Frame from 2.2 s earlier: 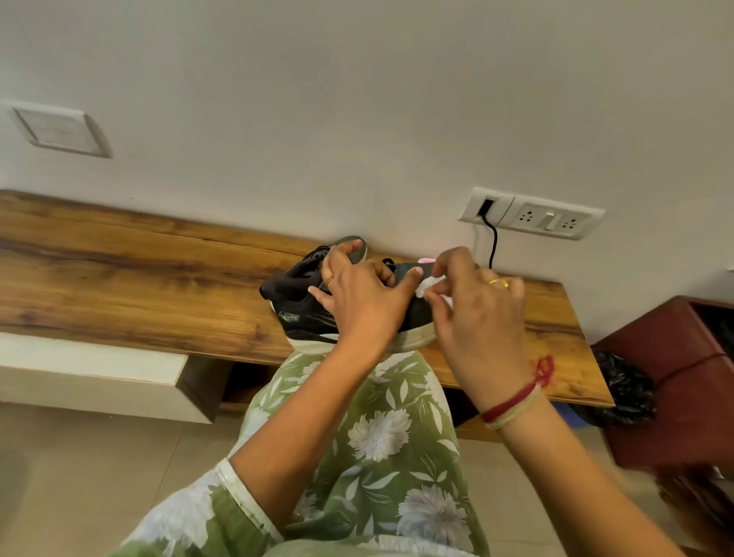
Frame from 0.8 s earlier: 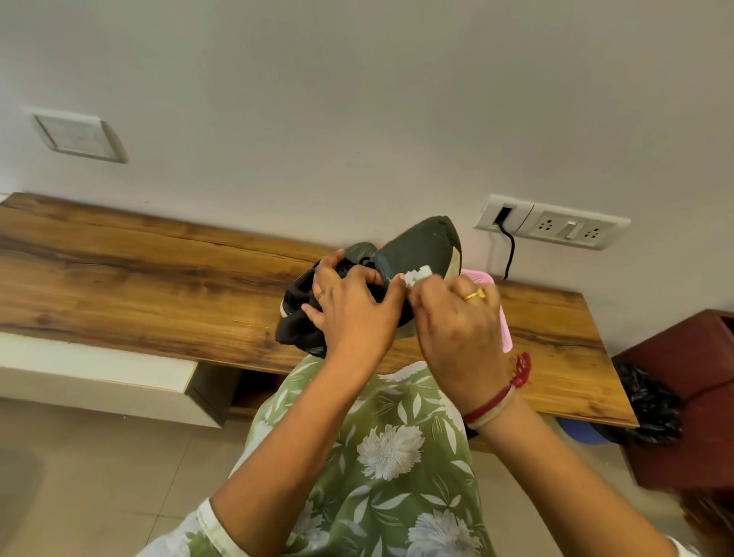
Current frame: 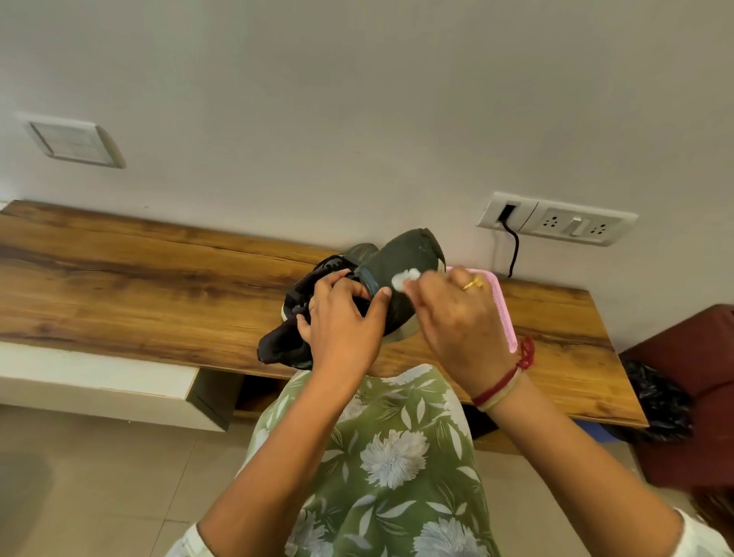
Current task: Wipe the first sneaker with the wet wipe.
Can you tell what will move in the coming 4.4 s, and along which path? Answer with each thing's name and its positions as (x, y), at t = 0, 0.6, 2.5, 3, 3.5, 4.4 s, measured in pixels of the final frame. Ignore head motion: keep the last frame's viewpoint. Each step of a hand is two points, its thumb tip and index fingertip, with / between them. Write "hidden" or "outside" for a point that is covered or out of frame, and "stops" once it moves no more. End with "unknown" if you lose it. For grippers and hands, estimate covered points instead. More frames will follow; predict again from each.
dark green sneaker with cream sole: (361, 295) (358, 293) hidden hidden (352, 325) (351, 342)
crumpled white wet wipe: (406, 279) (477, 271) (387, 302) (418, 308) (416, 306) (400, 309)
left hand: (383, 284)/(370, 295) (363, 286)/(349, 281) unknown
right hand: (416, 285)/(422, 289) (466, 231)/(483, 215) (376, 273)/(365, 249) (373, 315)/(360, 293) (386, 335)/(357, 291) (360, 334)/(376, 302)

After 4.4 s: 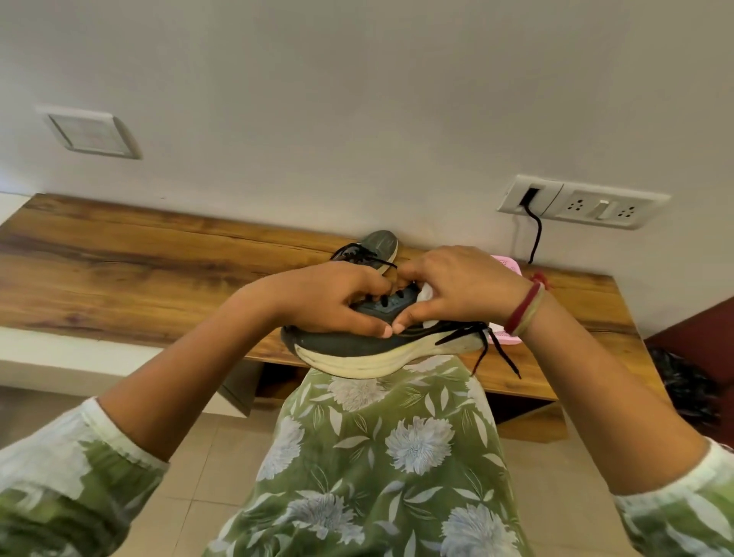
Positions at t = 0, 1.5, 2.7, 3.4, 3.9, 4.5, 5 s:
dark green sneaker with cream sole: (378, 331) (396, 321) (410, 316) (399, 311) (397, 314) (408, 310) (404, 316)
crumpled white wet wipe: (427, 296) (402, 321) (390, 364) (394, 343) (391, 346) (411, 334) (448, 315)
left hand: (395, 329)/(380, 318) (408, 281)/(378, 310) (420, 291)/(389, 309) (405, 282)/(377, 303) (408, 282)/(383, 306) stops
right hand: (388, 322)/(401, 289) (415, 329)/(401, 320) (410, 358)/(398, 358) (411, 339)/(399, 338) (400, 336)/(391, 339) (423, 326)/(411, 327) (434, 311)/(427, 306)

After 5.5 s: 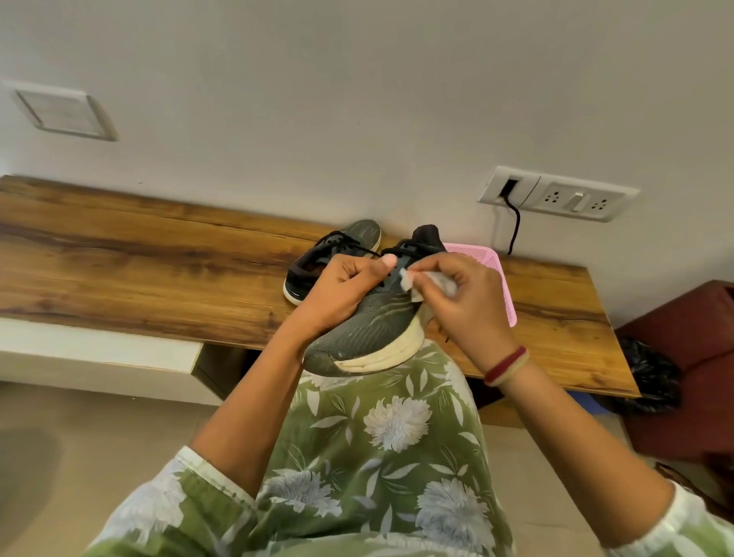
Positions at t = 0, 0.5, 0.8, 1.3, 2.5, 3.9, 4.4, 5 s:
dark green sneaker with cream sole: (381, 308) (373, 316) (371, 316) (374, 320) (363, 310) (363, 316) (352, 312) (345, 315)
crumpled white wet wipe: (424, 284) (420, 290) (418, 291) (421, 283) (413, 273) (390, 269) (369, 294) (358, 295)
left hand: (392, 259)/(369, 296) (398, 267)/(374, 306) (392, 264)/(361, 304) (393, 268)/(374, 310) (383, 263)/(365, 301) (381, 261)/(357, 305) (363, 261)/(332, 297) (353, 261)/(320, 298)
right hand: (411, 272)/(408, 270) (402, 279)/(400, 279) (400, 283)/(399, 285) (399, 275)/(403, 277) (399, 268)/(394, 268) (415, 276)/(396, 267) (398, 308)/(367, 292) (400, 313)/(363, 296)

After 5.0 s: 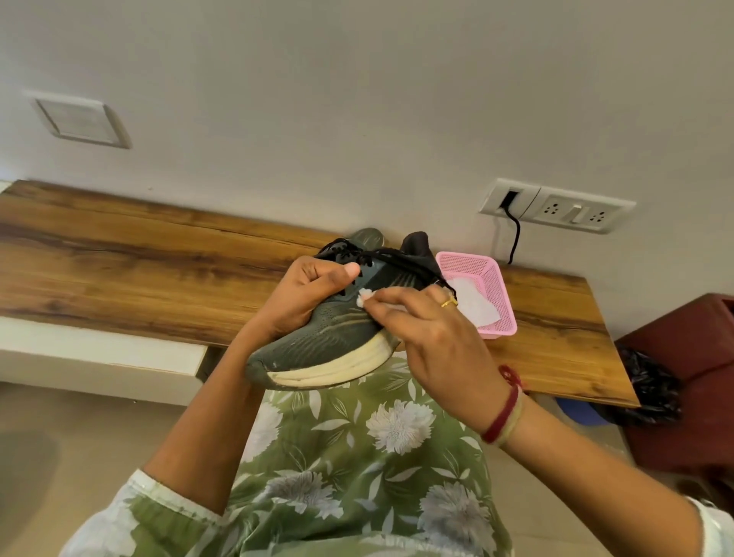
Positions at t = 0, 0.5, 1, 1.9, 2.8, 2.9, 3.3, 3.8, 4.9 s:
dark green sneaker with cream sole: (353, 316) (354, 315) (352, 314) (351, 314) (354, 311) (356, 310) (352, 305) (353, 305) (312, 307)
crumpled white wet wipe: (365, 297) (377, 281) (386, 274) (344, 294) (394, 297) (394, 304) (364, 319) (377, 299) (334, 290)
left hand: (362, 264)/(329, 300) (367, 264)/(341, 306) (362, 263)/(333, 301) (363, 260)/(340, 297) (363, 260)/(341, 293) (361, 257)/(342, 292) (351, 255)/(324, 292) (360, 251)/(336, 290) (333, 254)/(298, 285)
right hand: (405, 315)/(369, 299) (414, 298)/(377, 282) (418, 295)/(384, 278) (395, 315)/(347, 287) (400, 296)/(387, 290) (401, 295)/(384, 291) (362, 320)/(356, 310) (375, 293)/(370, 286) (341, 280)/(332, 278)

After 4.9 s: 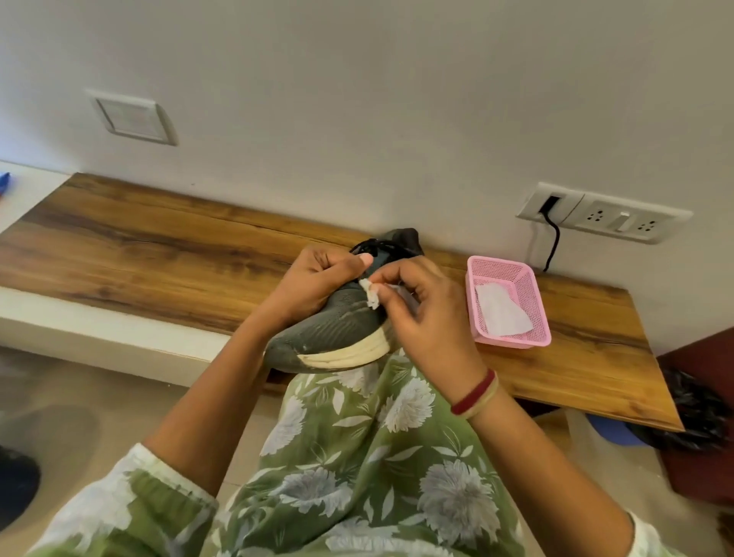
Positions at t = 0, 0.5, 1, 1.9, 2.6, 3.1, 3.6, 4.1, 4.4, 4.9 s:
dark green sneaker with cream sole: (350, 310) (460, 325) (447, 322) (415, 342) (423, 360) (419, 350) (427, 357) (404, 333) (406, 331) (405, 338)
crumpled white wet wipe: (372, 294) (486, 317) (469, 325) (441, 306) (563, 342) (545, 344) (551, 341) (493, 314) (449, 310) (464, 300)
left hand: (372, 257)/(337, 287) (471, 279)/(445, 311) (454, 277)/(428, 303) (438, 290)/(409, 321) (457, 304)/(423, 332) (413, 332)/(374, 337) (460, 338)/(412, 344) (414, 291)/(400, 328) (408, 282)/(406, 321) (409, 287)/(409, 325)
right hand: (380, 284)/(371, 282) (494, 307)/(485, 305) (476, 318)/(468, 315) (449, 299)/(443, 297) (518, 348)/(507, 354) (488, 336)/(483, 340) (494, 336)/(486, 336) (483, 272)/(479, 269) (455, 304)/(452, 302) (472, 296)/(467, 292)

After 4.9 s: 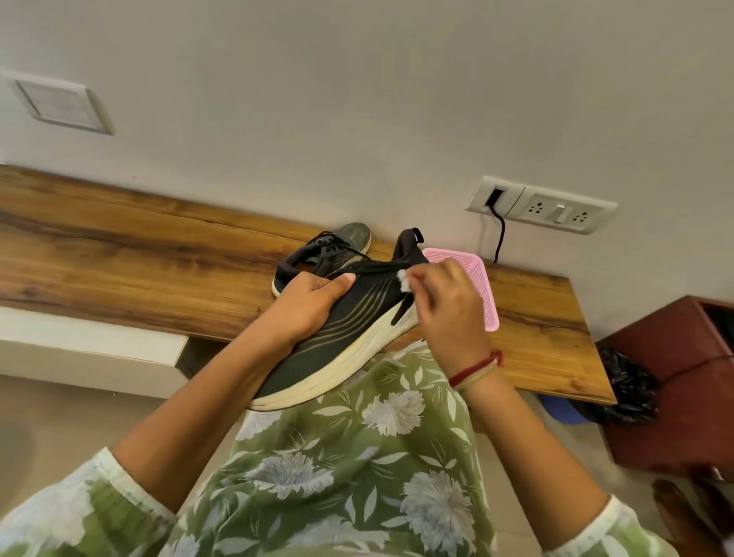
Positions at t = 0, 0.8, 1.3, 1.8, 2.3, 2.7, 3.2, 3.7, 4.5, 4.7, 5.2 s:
dark green sneaker with cream sole: (350, 322) (356, 319) (362, 318) (362, 318) (360, 321) (361, 319) (355, 322) (356, 291) (354, 284) (359, 289) (363, 283)
crumpled white wet wipe: (405, 281) (375, 298) (375, 294) (400, 276) (380, 298) (401, 274) (437, 332) (428, 310) (416, 285) (433, 280) (425, 267)
left hand: (353, 271)/(355, 309) (359, 268)/(357, 308) (367, 267)/(361, 308) (366, 268)/(364, 306) (365, 271)/(359, 309) (364, 269)/(353, 308) (361, 279)/(336, 309) (370, 289)/(348, 233) (349, 271)/(343, 224) (352, 275)/(352, 231) (359, 279)/(361, 246)
right hand: (412, 277)/(408, 274) (382, 295)/(378, 293) (380, 287)/(376, 286) (405, 268)/(401, 266) (384, 293)/(384, 294) (405, 264)/(403, 264) (400, 314)/(397, 317) (396, 282)/(389, 283) (426, 250)/(423, 248) (436, 245)/(434, 243) (438, 236)/(434, 233)

